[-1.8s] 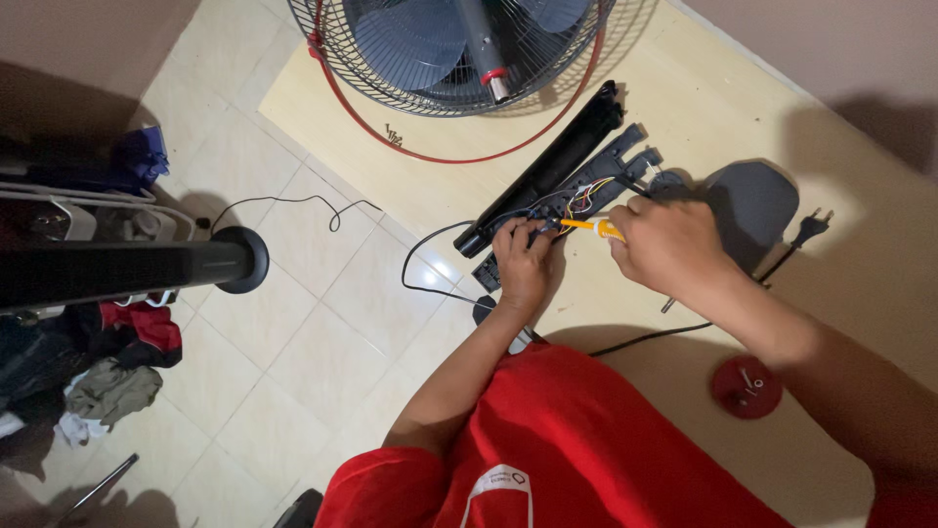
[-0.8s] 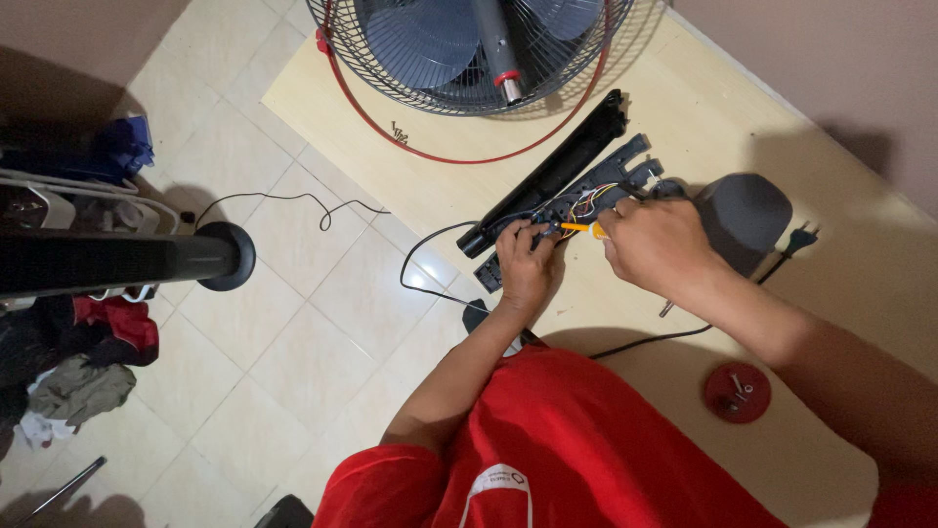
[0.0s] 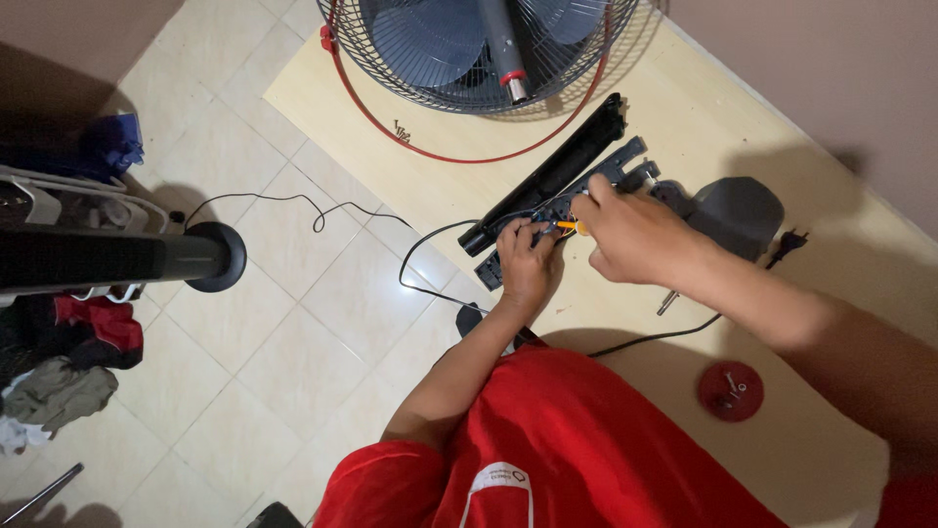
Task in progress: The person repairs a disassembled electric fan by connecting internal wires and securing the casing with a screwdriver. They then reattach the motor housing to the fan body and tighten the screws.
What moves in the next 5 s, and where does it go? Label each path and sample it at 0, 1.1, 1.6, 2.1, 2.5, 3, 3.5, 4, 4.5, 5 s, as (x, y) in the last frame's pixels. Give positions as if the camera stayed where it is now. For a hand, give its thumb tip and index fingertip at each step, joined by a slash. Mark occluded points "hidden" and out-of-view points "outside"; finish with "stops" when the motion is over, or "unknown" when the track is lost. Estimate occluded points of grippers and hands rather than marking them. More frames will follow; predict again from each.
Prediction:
right hand: (602, 251)/(592, 217) (606, 236)/(606, 203) (584, 216)/(615, 204) (600, 222)/(599, 195) (581, 215)/(602, 194) (588, 223)/(585, 193) (586, 222)/(586, 199) (599, 225)/(606, 192) (592, 216)/(615, 198) (593, 218)/(608, 201)

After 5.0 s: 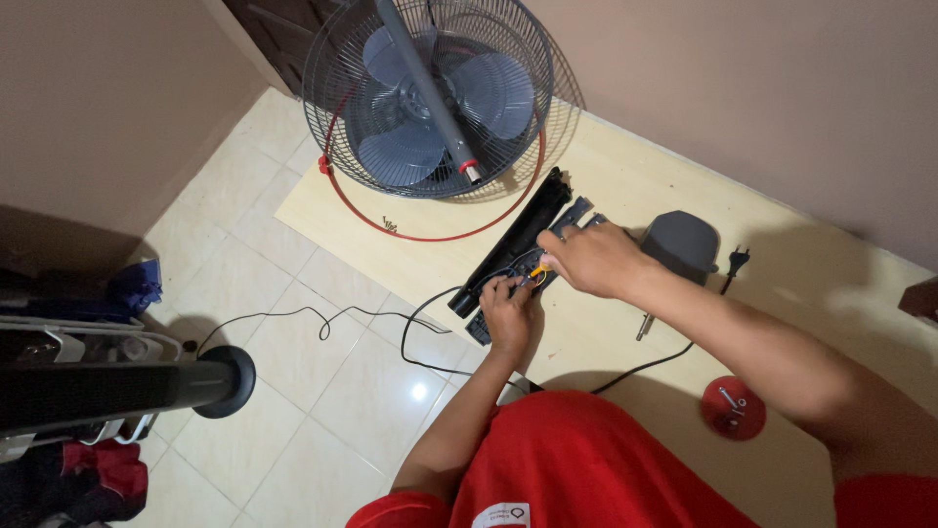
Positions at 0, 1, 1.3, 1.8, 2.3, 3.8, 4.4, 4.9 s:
right hand: (548, 263)/(558, 248) (556, 283)/(544, 257) (544, 263)/(569, 246) (559, 267)/(563, 247) (546, 257)/(575, 242) (534, 263)/(556, 246) (542, 250)/(572, 248) (555, 271)/(555, 263)

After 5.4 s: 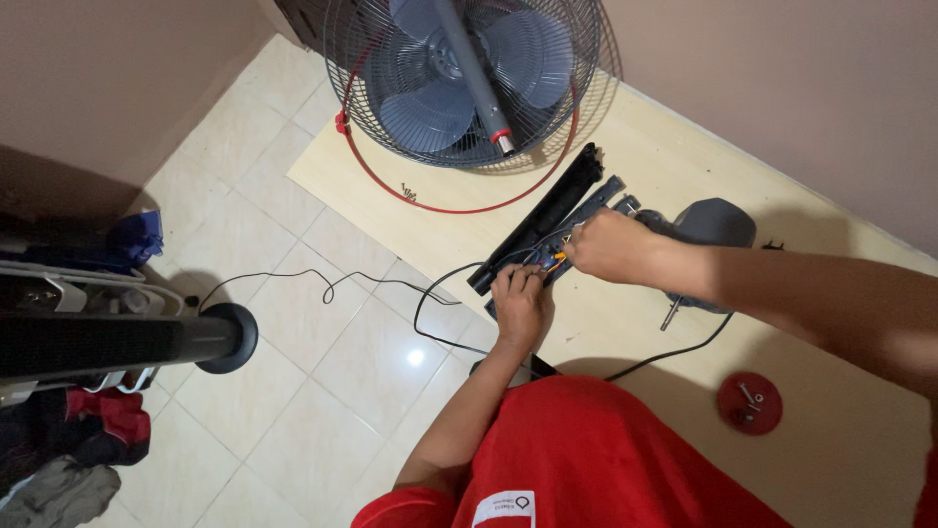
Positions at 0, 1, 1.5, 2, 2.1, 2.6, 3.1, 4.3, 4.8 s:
yellow and white screwdriver: (561, 254) (563, 259) (572, 247) (568, 253) (570, 253) (595, 240) (623, 325) (616, 314) (618, 311)
left hand: (541, 287)/(544, 273) (544, 285)/(547, 274) (546, 287)/(547, 273) (545, 287)/(547, 273) (546, 286)/(547, 274) (546, 285)/(547, 272) (541, 282)/(546, 268) (505, 269)/(487, 247) (505, 262)/(490, 241)
right hand: (585, 254)/(588, 248) (585, 260)/(581, 255) (596, 246)/(597, 226) (594, 251)/(591, 246) (600, 252)/(596, 247) (624, 236)/(619, 228) (634, 334)/(638, 320) (607, 343)/(627, 323) (605, 347)/(629, 320)

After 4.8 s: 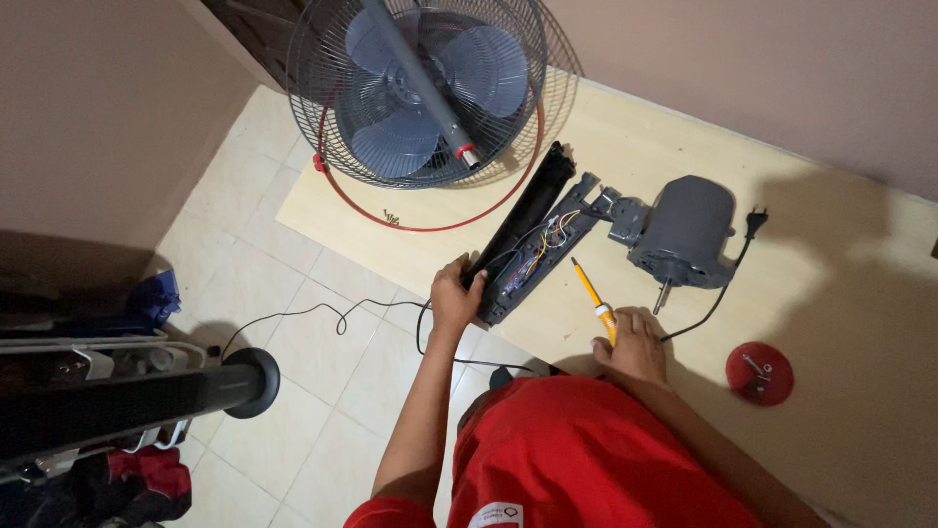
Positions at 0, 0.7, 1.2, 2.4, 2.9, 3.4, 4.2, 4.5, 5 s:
left hand: (483, 273)/(466, 255) (527, 302)/(485, 253) (520, 309)/(484, 274) (507, 311)/(485, 278) (508, 312)/(485, 284) (510, 310)/(485, 284) (507, 312)/(485, 282) (506, 310)/(484, 281) (502, 322)/(482, 290)
right hand: (596, 344)/(617, 313) (642, 291)/(692, 255) (651, 272)/(678, 215) (688, 273)/(680, 214) (692, 272)/(683, 213) (702, 273)/(684, 214) (648, 287)/(651, 237) (583, 311)/(590, 277) (598, 264)/(599, 263)

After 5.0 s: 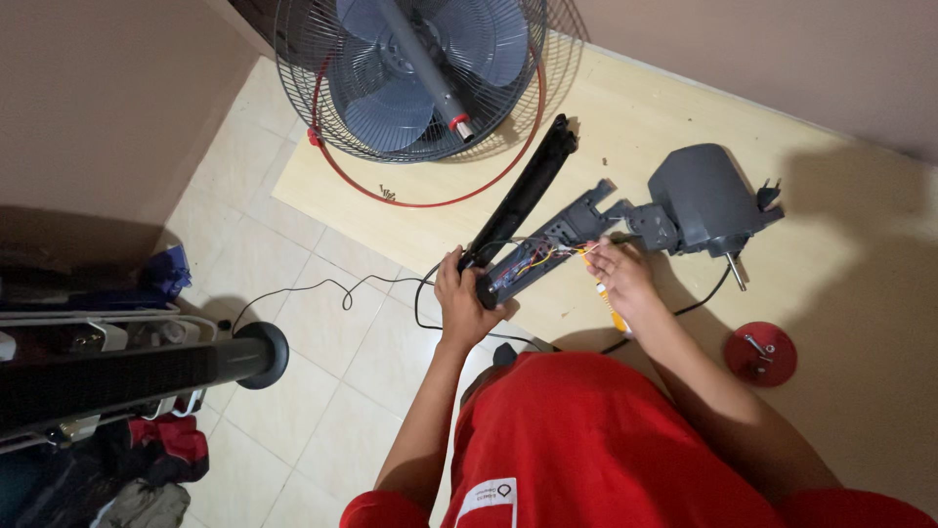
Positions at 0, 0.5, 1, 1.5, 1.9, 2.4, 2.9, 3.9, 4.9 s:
left hand: (502, 303)/(482, 271) (507, 308)/(486, 273) (551, 272)/(543, 245) (558, 234)/(548, 231) (559, 240)/(553, 228) (567, 270)/(553, 234) (550, 281)/(547, 232) (527, 258)/(536, 227) (549, 289)/(542, 235)

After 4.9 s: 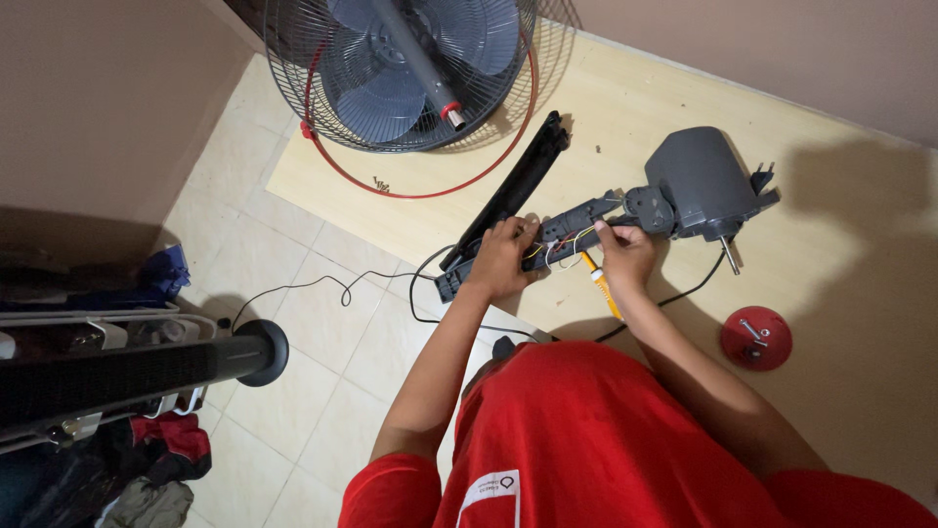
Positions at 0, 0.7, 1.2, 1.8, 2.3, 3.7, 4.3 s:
black fan column cover: (513, 188) (513, 188) (513, 188) (512, 190) (511, 194) (552, 229) (557, 240)
grey fan column casing with wires: (544, 243) (546, 245) (550, 245) (544, 250) (537, 254) (557, 260) (573, 259)
left hand: (544, 277)/(536, 224) (547, 278)/(542, 222) (546, 253)/(547, 225) (487, 227)/(477, 219) (484, 236)/(487, 217) (496, 284)/(502, 242) (500, 291)/(507, 248)
right hand: (600, 225)/(603, 232) (586, 238)/(592, 227) (587, 238)/(589, 230) (591, 237)/(592, 225) (591, 239)/(591, 227) (584, 246)/(588, 231) (581, 243)/(585, 236)

